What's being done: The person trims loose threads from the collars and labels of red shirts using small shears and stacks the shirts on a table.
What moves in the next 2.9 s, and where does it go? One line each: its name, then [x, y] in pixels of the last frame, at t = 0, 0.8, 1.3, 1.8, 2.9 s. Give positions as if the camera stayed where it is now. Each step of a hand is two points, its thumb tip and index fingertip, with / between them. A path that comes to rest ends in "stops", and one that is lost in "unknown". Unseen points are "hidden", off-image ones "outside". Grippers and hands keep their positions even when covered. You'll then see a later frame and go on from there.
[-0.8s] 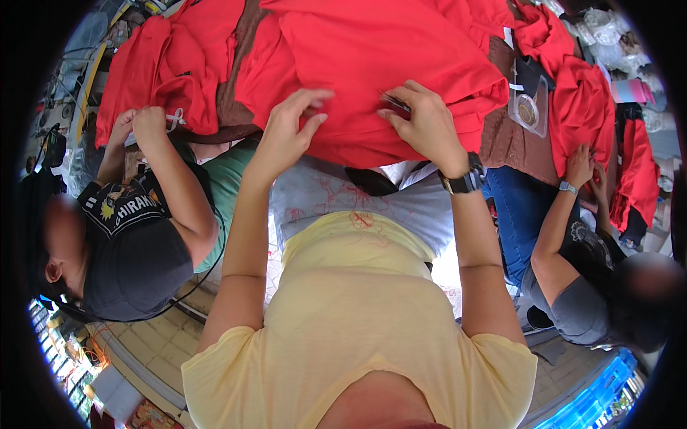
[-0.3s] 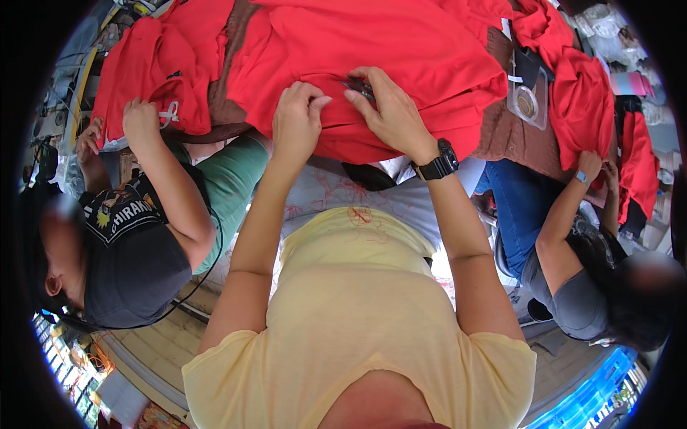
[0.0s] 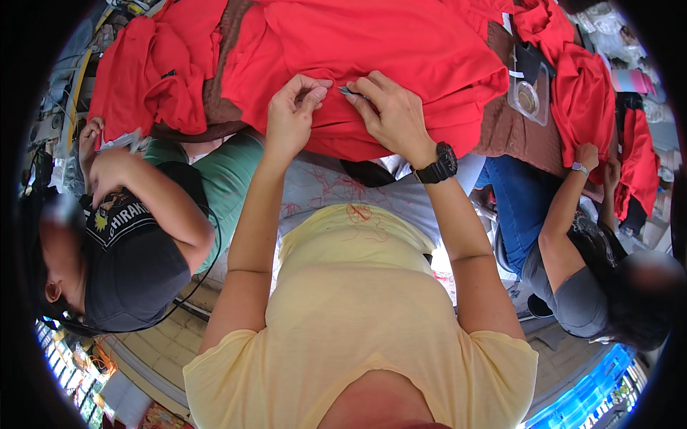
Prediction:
small dark thread shears: [355, 93] [344, 93] [372, 85] [372, 97] [380, 120]
left hand: [321, 86]/[324, 90] [322, 90]/[323, 92] [338, 100]/[325, 101] [329, 101]/[325, 102] [273, 87]/[263, 79]
right hand: [353, 97]/[357, 89] [346, 95]/[348, 90] [355, 77]/[361, 75] [357, 97]/[360, 86] [373, 128]/[375, 112]

